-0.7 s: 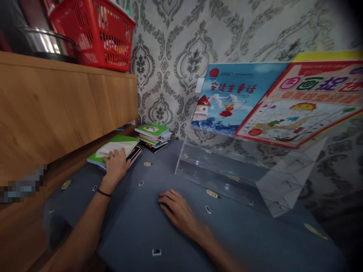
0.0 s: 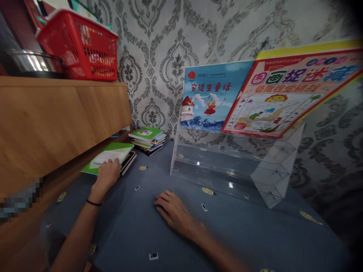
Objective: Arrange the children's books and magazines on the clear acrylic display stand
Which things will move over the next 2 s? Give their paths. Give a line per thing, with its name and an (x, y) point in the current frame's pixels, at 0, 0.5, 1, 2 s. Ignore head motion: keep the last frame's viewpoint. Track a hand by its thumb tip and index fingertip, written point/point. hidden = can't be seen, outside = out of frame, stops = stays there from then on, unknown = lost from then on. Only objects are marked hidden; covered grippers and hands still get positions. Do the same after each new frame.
green hidden-picture book: (109, 158) (107, 167) (109, 190) (149, 215)
left hand: (119, 165)/(117, 162) (114, 176)/(120, 173) (152, 201)/(157, 188) (158, 206)/(166, 196)
right hand: (157, 206)/(154, 209) (157, 205)/(153, 207) (160, 199)/(152, 195) (166, 203)/(159, 191)

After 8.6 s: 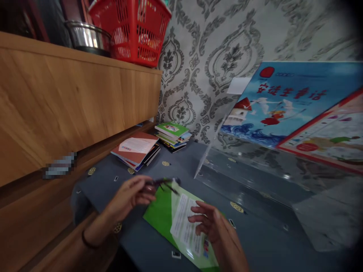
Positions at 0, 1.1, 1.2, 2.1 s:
left hand: (147, 182)/(151, 181) (115, 157)/(112, 156) (142, 172)/(144, 168) (183, 226)/(193, 215)
right hand: (212, 207)/(194, 204) (187, 223)/(178, 219) (180, 217)/(171, 203) (213, 225)/(214, 208)

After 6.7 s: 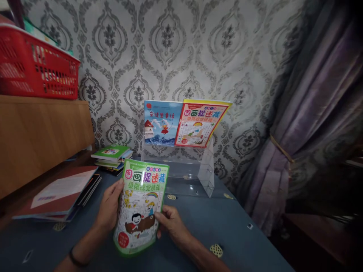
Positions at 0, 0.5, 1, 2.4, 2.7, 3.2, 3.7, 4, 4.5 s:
green hidden-picture book: (141, 207) (143, 194) (143, 192) (168, 122) (167, 127) (165, 120) (165, 126) (166, 119) (167, 94)
left hand: (126, 179)/(132, 181) (124, 175)/(135, 180) (125, 194)/(128, 190) (150, 125)/(151, 126) (148, 128)/(148, 130) (146, 123)/(148, 125) (147, 127)/(145, 130) (146, 120)/(145, 123) (146, 99)/(146, 102)
right hand: (154, 214)/(148, 218) (156, 203)/(152, 207) (158, 193)/(153, 192) (179, 129)/(177, 126) (176, 132)/(173, 128) (176, 126)/(174, 123) (174, 130)/(172, 127) (176, 124)/(174, 123) (181, 103)/(178, 102)

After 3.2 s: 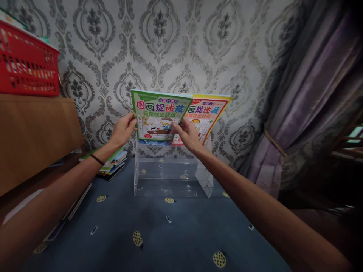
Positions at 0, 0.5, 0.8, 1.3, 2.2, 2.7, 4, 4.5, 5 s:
green hidden-picture book: (159, 118) (159, 124) (160, 117) (161, 87) (160, 106) (161, 106) (164, 100) (169, 92) (141, 115)
left hand: (137, 121)/(140, 124) (139, 127)/(137, 130) (138, 118)/(137, 122) (136, 93)/(137, 97) (145, 114)/(146, 114) (145, 114)/(144, 116) (146, 125)/(147, 120) (141, 113)/(143, 113) (127, 116)/(129, 112)
right hand: (172, 124)/(169, 121) (170, 129)/(167, 126) (172, 122)/(169, 120) (178, 97)/(173, 96) (174, 112)/(171, 109) (174, 112)/(172, 111) (177, 110)/(175, 107) (180, 102)/(178, 99) (154, 119)/(154, 120)

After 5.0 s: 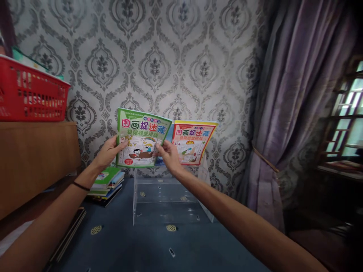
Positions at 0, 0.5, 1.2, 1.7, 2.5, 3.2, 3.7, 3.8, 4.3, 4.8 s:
green hidden-picture book: (142, 140) (126, 142) (151, 136) (156, 149) (154, 159) stops
left hand: (129, 142)/(131, 137) (116, 144)/(115, 135) (143, 141)/(140, 131) (143, 151)/(142, 151) (140, 159)/(136, 153) (140, 161)/(138, 161) (139, 160)/(137, 163) (139, 161)/(137, 163) (139, 161)/(137, 159) (140, 164)/(136, 156)
right hand: (153, 144)/(153, 144) (158, 127)/(157, 123) (164, 141)/(168, 142) (168, 154)/(171, 155) (169, 165)/(169, 164) stops

